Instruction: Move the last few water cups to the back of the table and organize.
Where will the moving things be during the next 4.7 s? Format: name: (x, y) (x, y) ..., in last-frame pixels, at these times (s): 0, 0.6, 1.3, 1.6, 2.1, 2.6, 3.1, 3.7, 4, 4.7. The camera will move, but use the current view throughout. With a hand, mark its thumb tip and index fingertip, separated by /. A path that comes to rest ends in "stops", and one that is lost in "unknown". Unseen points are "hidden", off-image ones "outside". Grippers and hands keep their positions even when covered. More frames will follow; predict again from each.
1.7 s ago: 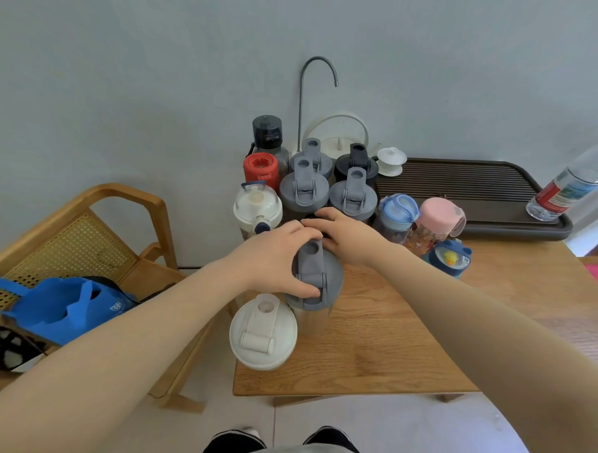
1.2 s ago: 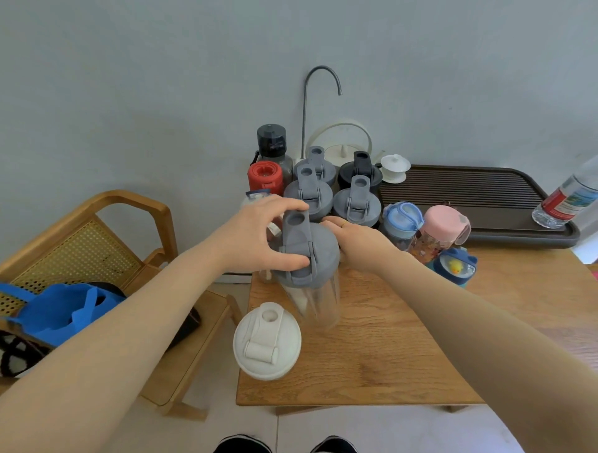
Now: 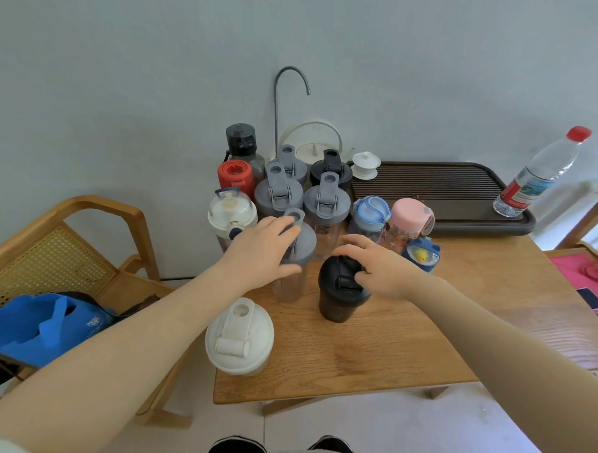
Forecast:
clear shaker with gray lid: (293, 256) (292, 255) (288, 252) (281, 251) stops
black shaker cup: (342, 287) (338, 287) (337, 282) (339, 283) (336, 292) (380, 300) (398, 312) stops
shaker cup with white lid: (240, 338) (240, 338) (240, 338) (240, 338) (261, 324) (313, 317) (349, 301) (338, 298) (340, 297) (347, 299)
small clear bottle with light blue lid: (368, 219) (368, 219) (368, 219) (368, 219) (368, 219) (368, 219) (368, 219) (366, 228) (364, 258) (333, 252)
left hand: (297, 259)/(300, 217) (294, 262)/(296, 218) (291, 257)/(287, 223) (276, 291)/(268, 252) (261, 361)/(262, 278) (315, 347)/(320, 267) (363, 325)/(357, 253) (364, 318)/(332, 251) (364, 320)/(335, 252) (369, 323)/(344, 255)
right hand: (352, 274)/(330, 250) (341, 294)/(331, 253) (342, 287)/(332, 250) (337, 295)/(332, 240) (323, 302)/(323, 249) (373, 307)/(379, 258) (403, 272)/(405, 238) (364, 229)/(360, 192) (363, 268)/(343, 231) (390, 212)/(394, 190)

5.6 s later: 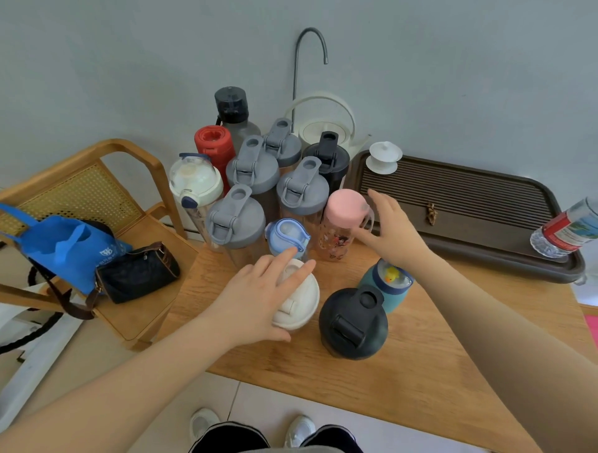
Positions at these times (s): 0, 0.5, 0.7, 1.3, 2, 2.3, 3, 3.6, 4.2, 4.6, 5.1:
black shaker cup: (352, 324) (352, 324) (352, 324) (378, 320) (382, 304) (386, 304) (401, 260) (395, 241) stops
shaker cup with white lid: (293, 297) (314, 302) (325, 299) (347, 266) (340, 253) (340, 253) (340, 253) (349, 260) stops
teal kids' bottle with dark blue lid: (386, 285) (386, 268) (395, 257) (403, 257) (406, 254) (402, 254) (444, 297) (401, 297) (381, 292) (381, 290) (376, 289)
left hand: (291, 341)/(313, 260) (312, 335)/(336, 265) (325, 328)/(349, 261) (351, 284)/(364, 230) (373, 343)/(412, 278) (381, 331)/(412, 277) (410, 266)/(426, 226) (352, 274)/(361, 226) (335, 289)/(347, 236) (347, 276)/(361, 224) (344, 279)/(361, 225)
right hand: (353, 232)/(371, 193) (384, 270)/(395, 231) (391, 255)/(410, 215) (392, 339)/(383, 288) (416, 264)/(407, 225) (395, 250)/(395, 216) (437, 295)/(452, 259) (390, 287)/(418, 259) (424, 268)/(442, 236) (377, 306)/(417, 244) (360, 315)/(411, 265)

